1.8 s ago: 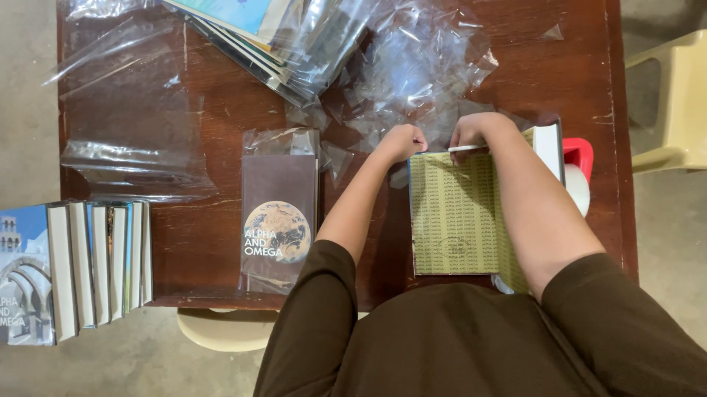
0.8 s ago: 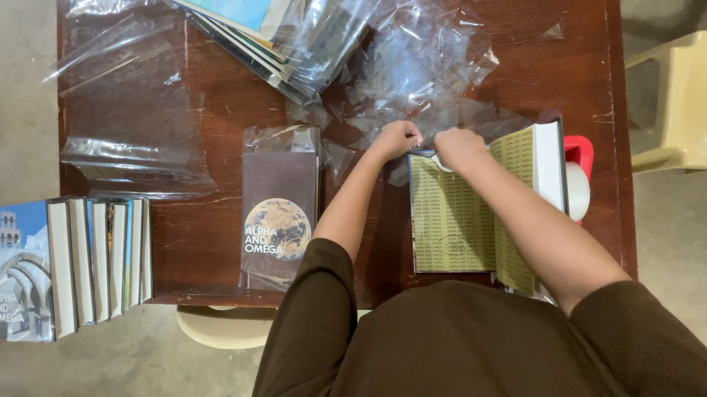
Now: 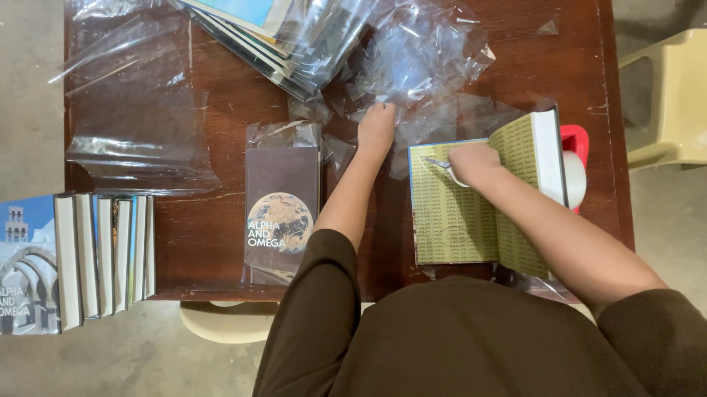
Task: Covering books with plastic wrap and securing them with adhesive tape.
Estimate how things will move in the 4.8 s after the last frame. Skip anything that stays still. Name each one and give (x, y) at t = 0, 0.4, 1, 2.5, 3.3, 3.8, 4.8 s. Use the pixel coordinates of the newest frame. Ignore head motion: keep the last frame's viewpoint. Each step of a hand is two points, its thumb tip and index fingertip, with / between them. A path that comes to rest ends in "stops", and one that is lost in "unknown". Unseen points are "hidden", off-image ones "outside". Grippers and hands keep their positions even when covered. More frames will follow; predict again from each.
plastic-wrapped hardcover book with yellow-green endpapers: (488, 198) (491, 191) (490, 179) (484, 183) (486, 184) (481, 184) (488, 200)
white-handled scissors: (446, 168) (474, 207) (468, 234) (446, 242) (446, 227) (455, 221) (474, 209)
left hand: (389, 119)/(387, 116) (407, 129)/(411, 122) (444, 260)/(442, 231) (425, 253)/(430, 251) (405, 248)/(406, 241) (406, 249)/(409, 246) (393, 168)/(383, 151)
right hand: (461, 169)/(461, 171) (477, 219)/(477, 205) (478, 238)/(474, 230) (450, 256)/(451, 246) (452, 217)/(440, 218) (428, 222)/(431, 224) (487, 211)/(483, 203)

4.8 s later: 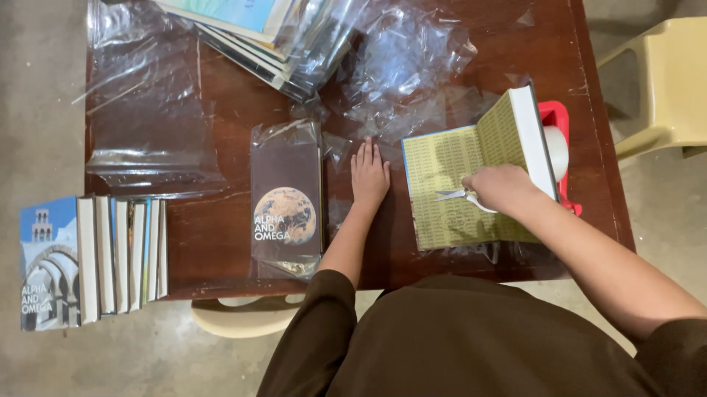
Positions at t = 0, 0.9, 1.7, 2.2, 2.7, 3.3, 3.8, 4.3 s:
plastic-wrapped hardcover book with yellow-green endpapers: (478, 179) (478, 179) (480, 182) (492, 172) (492, 172) (492, 171) (498, 175) (499, 180)
white-handled scissors: (465, 195) (379, 166) (362, 197) stops
strip of clear tape: hidden hidden hidden hidden (543, 193) (548, 234) (534, 250) (542, 82)
left hand: (388, 163)/(377, 148) (394, 175)/(380, 160) (438, 191)/(419, 166) (523, 161)/(489, 128) (535, 180)/(491, 133) (528, 178)/(488, 131) (538, 190)/(491, 138) (546, 195)/(508, 149)
right hand: (480, 199)/(476, 191) (459, 182)/(454, 170) (498, 179)/(498, 162) (545, 156)/(579, 114) (549, 201)/(549, 207) (558, 248)/(555, 249) (541, 251)/(539, 248) (504, 140)/(565, 80)

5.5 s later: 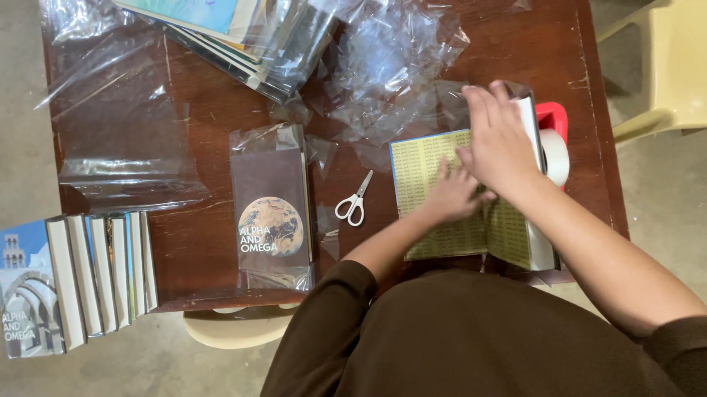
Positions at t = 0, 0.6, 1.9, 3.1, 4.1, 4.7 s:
plastic-wrapped hardcover book with yellow-green endpapers: (475, 190) (474, 192) (475, 186) (481, 180) (486, 178) (486, 176)
strip of clear tape: (486, 88) (465, 100) (457, 103) (454, 98) (428, 115) (422, 115)
left hand: (498, 195)/(491, 159) (423, 144)/(421, 116) (424, 124)/(422, 109) (426, 142)/(432, 131) (389, 113)/(388, 103) (415, 157)/(413, 147)
right hand: (461, 150)/(467, 86) (457, 134)/(477, 98) (455, 130)/(471, 100) (458, 135)/(472, 98) (435, 149)/(433, 113) (434, 134)/(425, 115)

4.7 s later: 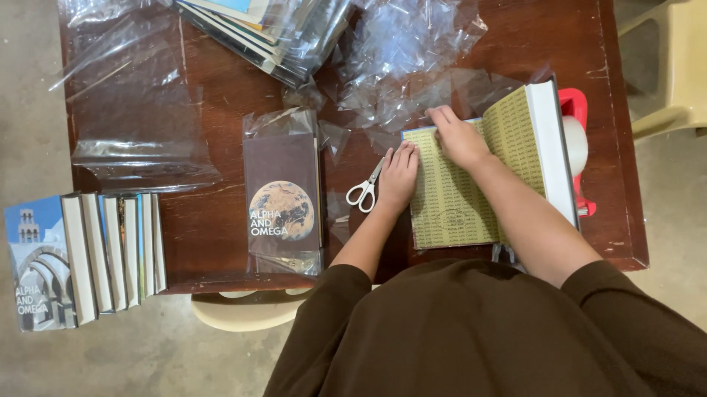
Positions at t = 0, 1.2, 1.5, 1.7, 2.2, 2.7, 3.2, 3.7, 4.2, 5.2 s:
plastic-wrapped hardcover book with yellow-green endpapers: (490, 176) (489, 176) (491, 177) (492, 177) (492, 177) (492, 177) (487, 176) (487, 175) (486, 174) (475, 177)
strip of clear tape: (425, 115) (434, 144) (430, 135) (426, 139) (422, 141) (421, 142) hidden hidden hidden hidden
left hand: (418, 158)/(417, 147) (419, 158)/(419, 140) (420, 159)/(419, 141) (422, 161)/(414, 127) (421, 161)/(421, 135) (420, 158)/(419, 140) (418, 159)/(417, 141) (417, 161)/(423, 145) (413, 165)/(414, 148) (488, 145)/(471, 129)
right hand: (437, 134)/(429, 114) (444, 145)/(451, 141) (434, 135)/(439, 137) (433, 141)/(440, 141) (428, 143)/(438, 142) (428, 142)/(441, 141) (442, 144)/(462, 125) (451, 152)/(465, 130) (452, 154)/(464, 130) (517, 177)/(552, 132)

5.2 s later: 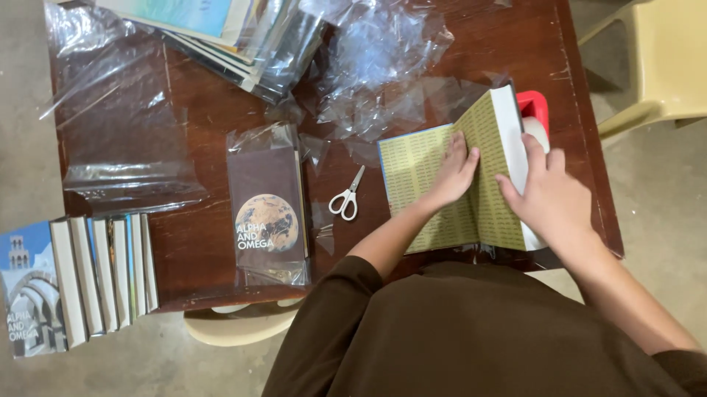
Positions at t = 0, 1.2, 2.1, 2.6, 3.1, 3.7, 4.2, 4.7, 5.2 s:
plastic-wrapped hardcover book with yellow-green endpapers: (464, 180) (437, 174) (442, 175) (454, 170) (450, 168) (452, 167) (454, 165) (452, 159) (448, 157)
strip of clear tape: hidden (533, 193) (536, 243) (519, 190) (496, 121) (415, 210) (436, 193) (439, 174) (404, 199)
left hand: (475, 148)/(459, 133) (476, 160)/(436, 119) (492, 157)/(443, 117) (455, 241)/(463, 212) (419, 259)/(432, 245) (424, 254)/(412, 230) (408, 233)/(401, 228) (427, 245)/(429, 235) (440, 247)/(426, 221)
right hand: (502, 178)/(534, 133) (536, 202)/(539, 200) (536, 248)/(529, 249) (485, 170)/(508, 116) (487, 173)/(491, 126) (447, 235)/(418, 211) (442, 227)/(433, 194) (440, 224)/(440, 187) (405, 201)/(408, 199)

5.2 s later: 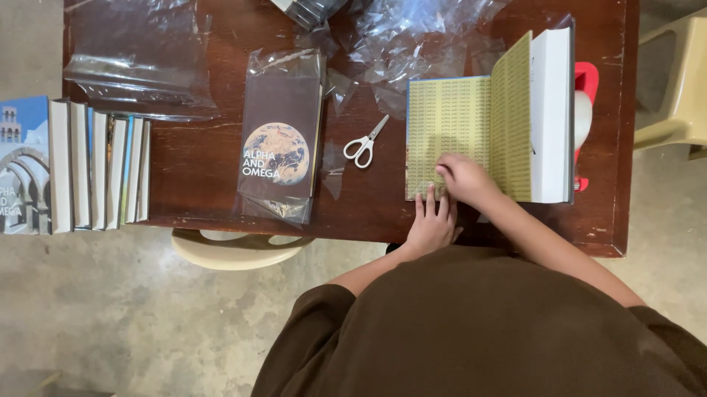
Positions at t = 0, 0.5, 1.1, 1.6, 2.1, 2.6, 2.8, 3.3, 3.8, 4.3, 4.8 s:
plastic-wrapped hardcover book with yellow-green endpapers: (490, 130) (490, 125) (489, 125) (491, 122) (494, 136) (495, 149) (500, 143) (458, 143) (510, 102) (533, 137) (529, 140)
strip of clear tape: (436, 168) (414, 177) hidden hidden hidden hidden hidden hidden hidden hidden hidden
left hand: (461, 224)/(453, 195) (460, 225)/(454, 196) (460, 223)/(451, 196) (460, 223)/(451, 197) (424, 205)/(407, 177) (434, 161)/(436, 165) (490, 137)/(485, 133) (443, 153)/(420, 141) (484, 150)/(500, 157) (553, 145)/(518, 105) (527, 138)/(506, 116)
right hand: (437, 170)/(440, 169) (415, 183)/(423, 177) (423, 182)/(431, 168) (413, 177)/(436, 136) (487, 163)/(492, 141) (535, 187)/(579, 148) (513, 183)/(544, 156) (462, 259)/(466, 262) (507, 146)/(533, 138) (523, 96)/(564, 87) (525, 91)/(560, 69)

